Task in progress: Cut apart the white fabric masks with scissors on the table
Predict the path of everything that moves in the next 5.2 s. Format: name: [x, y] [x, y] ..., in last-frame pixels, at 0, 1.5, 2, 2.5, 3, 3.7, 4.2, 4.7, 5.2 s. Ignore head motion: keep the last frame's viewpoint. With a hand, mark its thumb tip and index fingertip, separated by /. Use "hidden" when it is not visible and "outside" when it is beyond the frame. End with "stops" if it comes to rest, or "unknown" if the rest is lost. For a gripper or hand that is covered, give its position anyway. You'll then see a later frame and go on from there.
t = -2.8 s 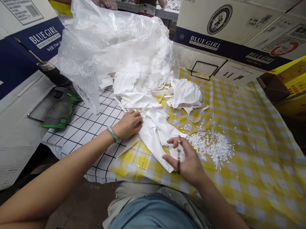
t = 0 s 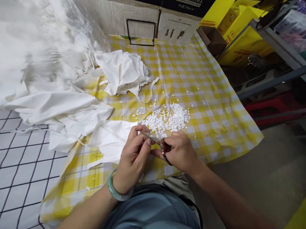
metal scissors: [160, 143] [134, 150] [137, 155] [141, 154] [171, 134] [133, 159] [135, 158] [138, 158] [151, 147]
white fabric mask: [114, 140] [131, 148] [130, 139] [131, 138] [132, 148] [133, 138] [133, 138] [134, 138] [137, 147]
left hand: [151, 140]/[156, 147] [105, 153]/[116, 163] [119, 154]/[131, 161] [123, 152]/[134, 158] [146, 135]/[150, 147] [112, 160]/[123, 171] [117, 160]/[126, 169] [120, 157]/[128, 168] [129, 148]/[135, 160]
right hand: [150, 151]/[169, 154] [118, 167]/[135, 155] [125, 168]/[145, 161] [134, 159]/[150, 161] [162, 140]/[175, 143] [119, 175]/[143, 165] [122, 174]/[145, 165] [123, 171]/[148, 167] [140, 151]/[159, 156]

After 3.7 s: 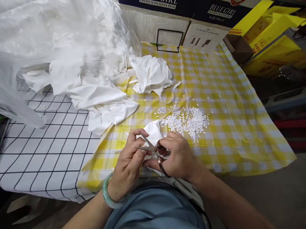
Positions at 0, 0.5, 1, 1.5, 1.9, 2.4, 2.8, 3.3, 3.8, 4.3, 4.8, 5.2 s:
metal scissors: [156, 150] [158, 149] [160, 150] [172, 143] [187, 147] [173, 70] [166, 86] [145, 166] [169, 119] [108, 146] [112, 119] [111, 129]
white fabric mask: [153, 134] [153, 134] [154, 133] [155, 143] [124, 141] [143, 86] [152, 68] [152, 68] [152, 68] [152, 68] hidden hidden
white fabric mask: [105, 103] [105, 103] [105, 103] [105, 103] [105, 103] [107, 103] [108, 104] [112, 127] [114, 154] [101, 149] [116, 152] [121, 150]
left hand: [144, 145]/[152, 156] [147, 146]/[154, 155] [150, 144]/[155, 155] [157, 139]/[159, 151] [95, 129]/[106, 133] [126, 69]/[122, 70] [101, 103]/[100, 107] [84, 105]/[90, 100] [57, 111]/[64, 114] [61, 175]/[75, 169] [81, 173]/[90, 170] [88, 179]/[101, 173]
right hand: [145, 161]/[165, 157] [147, 160]/[166, 157] [148, 158]/[169, 159] [162, 144]/[179, 152] [172, 149]/[181, 133] [154, 76]/[163, 64] [154, 85]/[158, 78] [151, 172]/[145, 168] [154, 132]/[166, 126] [104, 157]/[100, 149] [87, 145]/[106, 139] [99, 158]/[108, 150]

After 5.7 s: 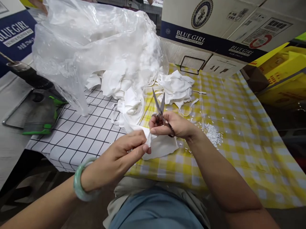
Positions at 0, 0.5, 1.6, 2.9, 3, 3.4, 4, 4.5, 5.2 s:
metal scissors: [161, 116] [179, 130] [180, 150] [186, 152] [189, 152] [209, 146] [172, 136] [156, 121] [156, 128]
white fabric mask: [158, 143] [162, 149] [151, 130] [155, 128] [157, 127] [155, 131] [152, 143] [152, 147] [159, 158]
left hand: [149, 144]/[151, 156] [159, 125]/[168, 136] [172, 140]/[178, 151] [183, 143]/[186, 152] [187, 143]/[189, 153] [191, 141]/[193, 151] [145, 159]/[149, 160] [135, 113]/[138, 115] [154, 136]/[159, 146]
right hand: [149, 138]/[152, 132] [166, 138]/[163, 136] [170, 158]/[184, 158] [178, 154]/[191, 162] [181, 153]/[193, 163] [188, 149]/[193, 142] [163, 137]/[166, 130] [147, 123]/[152, 120] [143, 139]/[147, 135]

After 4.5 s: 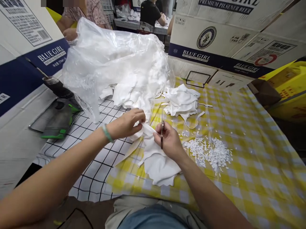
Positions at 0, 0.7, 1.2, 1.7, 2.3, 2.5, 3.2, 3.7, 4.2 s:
metal scissors: [162, 133] [162, 140] [181, 165] [181, 166] [182, 165] [190, 166] [181, 174] [215, 62] [143, 114]
white fabric mask: [157, 159] [162, 171] [173, 159] [175, 156] [176, 155] [178, 158] [160, 163] [187, 85] [181, 99]
white fabric mask: [142, 107] [142, 107] [142, 107] [142, 107] [142, 107] [142, 107] [142, 107] [142, 107] [135, 126]
left hand: [142, 124]/[145, 126] [160, 149]/[164, 160] [172, 155]/[176, 164] [174, 158]/[179, 165] [176, 160]/[181, 167] [186, 158]/[190, 165] [153, 168]/[156, 157] [173, 80]/[171, 73] [128, 130]/[128, 127]
right hand: [153, 134]/[158, 131] [150, 151]/[153, 147] [170, 173]/[186, 173] [170, 173]/[186, 175] [172, 171]/[188, 177] [180, 169]/[197, 179] [182, 178]/[181, 163] [206, 74]/[216, 68] [144, 119]/[144, 113]

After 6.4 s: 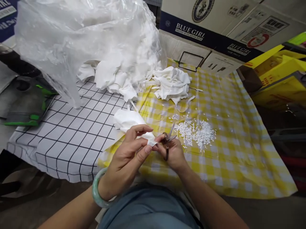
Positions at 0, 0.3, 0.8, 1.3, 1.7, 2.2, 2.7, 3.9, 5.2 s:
metal scissors: [168, 141] [175, 147] [171, 149] [171, 150] [176, 149] [192, 143] [165, 129] [152, 116] [177, 144]
white fabric mask: [131, 122] [133, 123] [135, 123] [135, 123] [137, 124] [142, 126] [141, 129] [148, 142] [138, 132]
left hand: [152, 145]/[159, 152] [163, 138]/[166, 147] [165, 139]/[167, 149] [165, 140]/[168, 150] [173, 140]/[176, 149] [177, 140]/[176, 147] [144, 103]/[146, 106] [152, 124]/[157, 134] [173, 137]/[179, 143]
right hand: [150, 146]/[154, 144] [161, 153]/[165, 146] [162, 158]/[176, 157] [161, 158]/[176, 157] [168, 153]/[181, 158] [180, 143]/[182, 142] [152, 127]/[161, 121] [143, 124]/[145, 127] [169, 150]/[182, 153]

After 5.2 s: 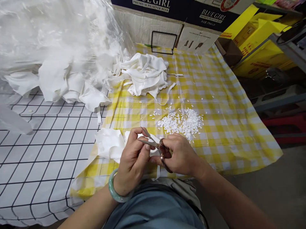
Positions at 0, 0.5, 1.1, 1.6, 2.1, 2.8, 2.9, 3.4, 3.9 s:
metal scissors: [160, 147] [180, 137] [155, 85] [129, 85] [108, 100] [162, 144] [137, 134] [139, 116] [119, 139]
white fabric mask: [112, 144] [120, 142] [133, 97] [145, 70] stops
white fabric mask: [94, 98] [94, 98] [94, 98] [94, 98] [73, 90] [135, 135] [129, 138] [132, 136] [124, 136]
left hand: [149, 144]/[156, 150] [164, 137]/[167, 146] [108, 90]/[114, 80] [138, 85]/[141, 78] [80, 106]/[86, 105] [101, 117]/[104, 121] [101, 124]/[100, 132] [91, 146]/[102, 141] [85, 157]/[97, 169]
right hand: [151, 158]/[166, 156] [172, 144]/[186, 149] [141, 93]/[143, 88] [138, 95]/[138, 95] [96, 116]/[108, 100] [143, 145]/[153, 136] [123, 141]/[133, 130] [124, 130]/[131, 120] [97, 158]/[110, 138]

